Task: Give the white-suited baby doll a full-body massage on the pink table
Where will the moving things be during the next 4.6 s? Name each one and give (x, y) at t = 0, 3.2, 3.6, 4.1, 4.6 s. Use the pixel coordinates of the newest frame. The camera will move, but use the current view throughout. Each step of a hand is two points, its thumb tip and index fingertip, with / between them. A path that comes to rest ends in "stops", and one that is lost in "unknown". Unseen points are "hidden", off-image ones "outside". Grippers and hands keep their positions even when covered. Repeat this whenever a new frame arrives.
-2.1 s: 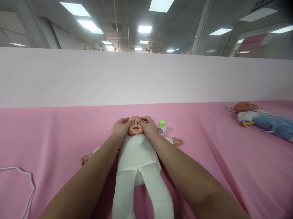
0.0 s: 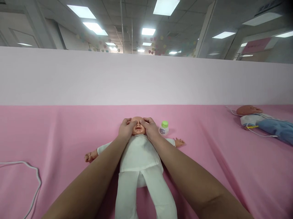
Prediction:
white-suited baby doll: (141, 158) (141, 155) (139, 151) stops
left hand: (136, 121)/(133, 120) (139, 126)/(133, 117) (137, 123)/(133, 117) stops

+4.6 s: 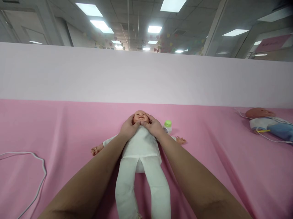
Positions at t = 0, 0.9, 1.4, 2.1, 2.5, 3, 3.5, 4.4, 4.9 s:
left hand: (140, 120)/(135, 114) (140, 121)/(134, 115) (136, 120)/(134, 115) (138, 121)/(134, 114) (134, 118)/(134, 115) (140, 122)/(133, 115) (135, 118)/(134, 115) (133, 118)/(135, 116) (138, 122)/(133, 116)
right hand: (142, 121)/(145, 113) (142, 121)/(145, 113) (145, 118)/(145, 113) (143, 121)/(145, 113) (146, 117)/(144, 114) (142, 122)/(144, 114) (146, 117)/(145, 115) (147, 117)/(145, 115) (142, 121)/(144, 114)

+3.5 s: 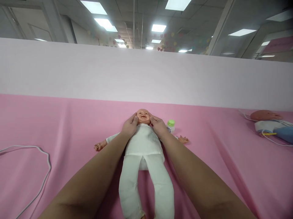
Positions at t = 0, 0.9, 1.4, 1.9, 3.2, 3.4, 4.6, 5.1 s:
right hand: (149, 116)/(147, 114) (150, 116)/(148, 114) (145, 120)/(147, 113) (147, 117)/(147, 113) (153, 116)/(152, 112) (168, 121)/(164, 114) (132, 154)/(123, 138) (127, 167)/(121, 144)

